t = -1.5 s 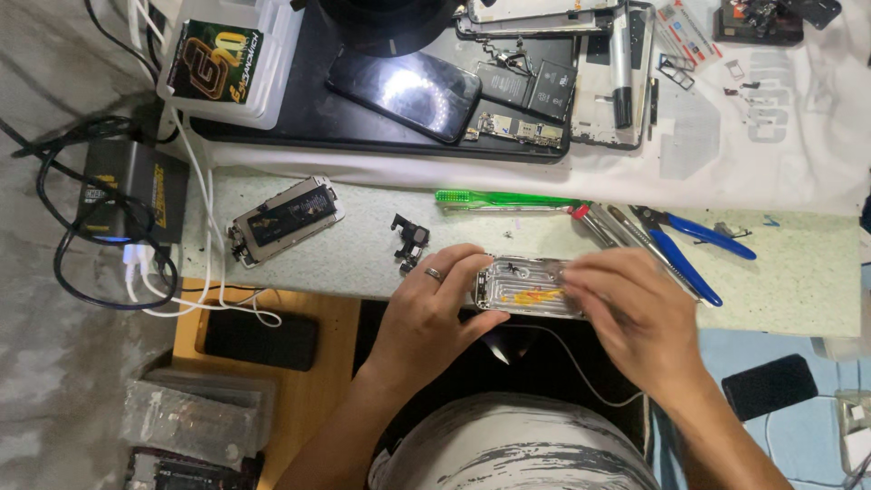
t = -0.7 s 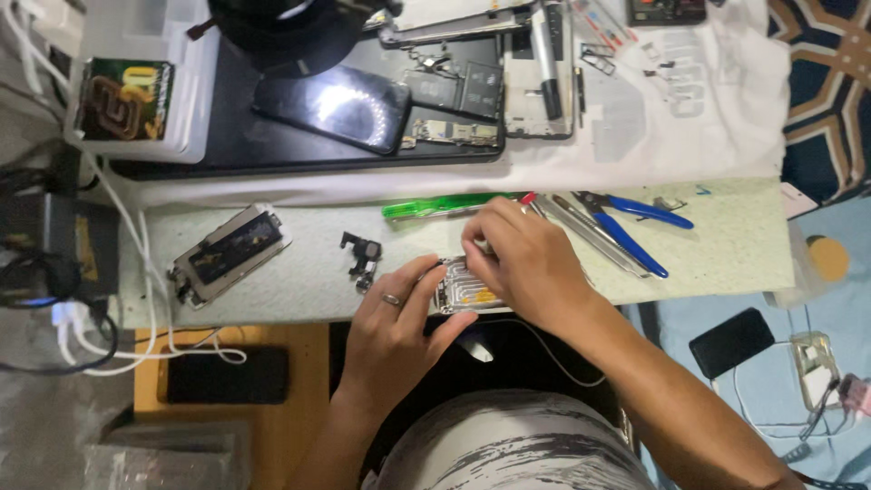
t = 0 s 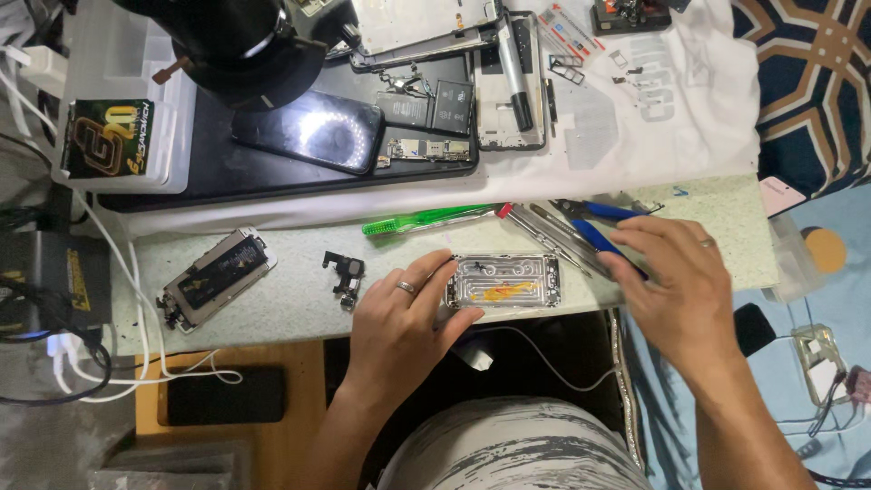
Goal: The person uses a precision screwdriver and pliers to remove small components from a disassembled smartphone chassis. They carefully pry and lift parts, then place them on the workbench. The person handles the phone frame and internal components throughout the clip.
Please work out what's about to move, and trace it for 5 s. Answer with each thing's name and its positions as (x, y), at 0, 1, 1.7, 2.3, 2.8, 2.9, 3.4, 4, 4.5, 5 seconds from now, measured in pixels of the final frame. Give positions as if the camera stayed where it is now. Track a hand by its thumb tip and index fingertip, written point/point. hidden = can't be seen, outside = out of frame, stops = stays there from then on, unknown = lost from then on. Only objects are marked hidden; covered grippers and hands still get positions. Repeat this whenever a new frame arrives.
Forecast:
silver phone chassis with orange tape: (504, 282) (534, 261) (545, 269) (569, 260) (518, 264) (510, 268) (492, 269) (550, 261) (578, 259) (514, 281)
blue-handled cutting pliers: (596, 225) (596, 225) (645, 147) stops
small dark phone component: (651, 207) (651, 207) (651, 207) (636, 221) (630, 224) (618, 229) hidden hidden hidden hidden
left hand: (473, 315)/(450, 266) (495, 307)/(476, 258) (497, 310)/(476, 261) (497, 312)/(477, 263) (494, 311)/(474, 261) (493, 311)/(473, 261) (493, 313)/(473, 264) (495, 314)/(475, 272) stops
right hand: (612, 256)/(619, 234) (651, 223)/(649, 206) (702, 140)/(703, 131) (648, 237)/(644, 211) (631, 232)/(629, 212) (625, 233)/(623, 217) (534, 281)/(531, 259) (559, 256)/(563, 239) (626, 203)/(635, 190) (593, 231)/(600, 227)

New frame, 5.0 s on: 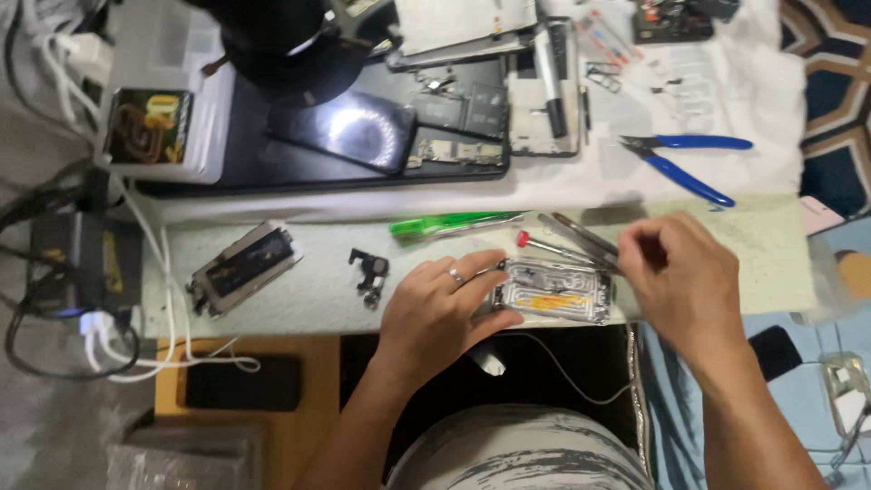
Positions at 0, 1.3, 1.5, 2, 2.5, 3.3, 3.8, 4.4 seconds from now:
silver phone chassis with orange tape: (553, 291) (679, 248) (669, 237) (701, 254) stops
red-capped precision screwdriver: (558, 250) (558, 250) (558, 250) (542, 238) (589, 225) (623, 239) stops
slim metal screwdriver: (588, 235) (588, 235) (588, 235) (588, 235) (586, 237) (630, 268) stops
metal tweezers: (574, 240) (574, 240) (574, 240) (574, 240) (576, 242) (622, 283) stops
black-edged phone screen panel: (465, 22) (465, 22) (465, 22) (465, 22) (465, 22) (465, 22) (465, 22) outside
left hand: (514, 317)/(500, 274) (522, 322)/(506, 268) (521, 312)/(526, 279) (523, 314)/(514, 292) (521, 312)/(512, 293) (572, 351)/(573, 310) (474, 391)/(551, 303) (503, 420)/(499, 364)
right hand: (621, 240)/(629, 237) (670, 278)/(702, 233) (671, 265)/(702, 232) (579, 269)/(580, 250) (631, 251)/(635, 246) (514, 447)/(496, 369) (530, 364)/(515, 211) outside

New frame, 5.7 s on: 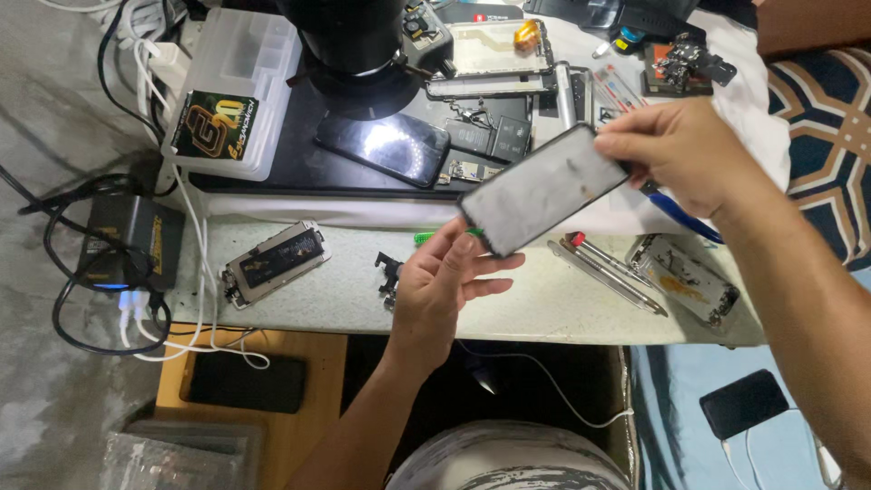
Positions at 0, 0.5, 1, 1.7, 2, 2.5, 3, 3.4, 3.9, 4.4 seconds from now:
black-edged phone screen panel: (544, 189) (505, 279) (497, 301) (561, 98) (535, 53) (513, 47) (494, 69) stops
cracked phone display with orange flex cable: (498, 48) (498, 48) (509, 42) (749, 178) (723, 286) (634, 326) (595, 322) (544, 313) (526, 302) (515, 280)
left hand: (467, 241)/(484, 219) (445, 320)/(464, 304) (439, 341)/(459, 331) (487, 118)/(504, 117) (482, 52)/(497, 61) (471, 59)/(471, 73) (491, 102)/(466, 77) (521, 344)/(519, 264) (492, 331)/(476, 272) (448, 277)/(444, 236)
right hand: (606, 139)/(601, 140) (530, 83)/(530, 16) (534, 85)/(534, 15) (762, 245)/(797, 165) (738, 349)/(771, 273) (658, 379)/(674, 312) (618, 373)/(635, 306) (568, 359)/(582, 283) (566, 333)/(571, 274) (597, 280)/(590, 261)

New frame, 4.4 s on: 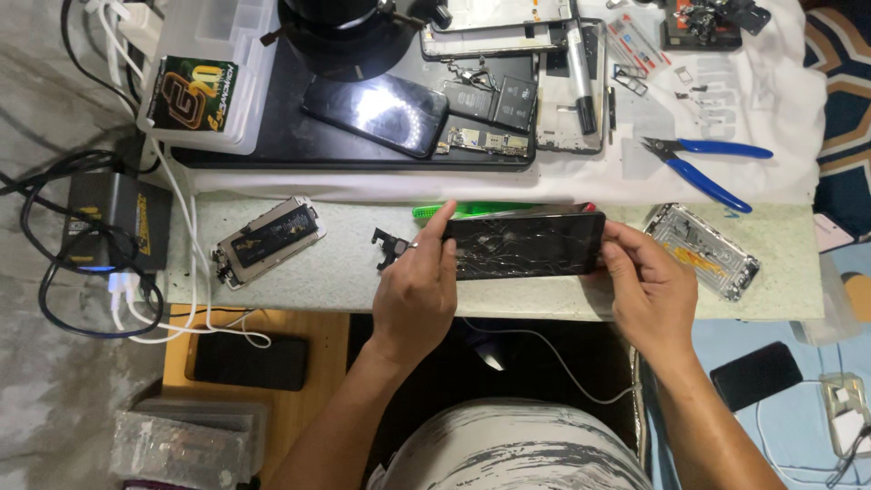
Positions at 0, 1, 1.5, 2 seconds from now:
cracked phone display with orange flex cable: (524, 246) (517, 256) (520, 265) (520, 270)
left hand: (453, 244)/(448, 200) (453, 269)/(459, 218) (489, 307)/(484, 226) (488, 318)/(491, 227)
right hand: (610, 245)/(602, 225) (587, 270)/(599, 264) (593, 265)/(592, 250) (610, 264)/(595, 245)

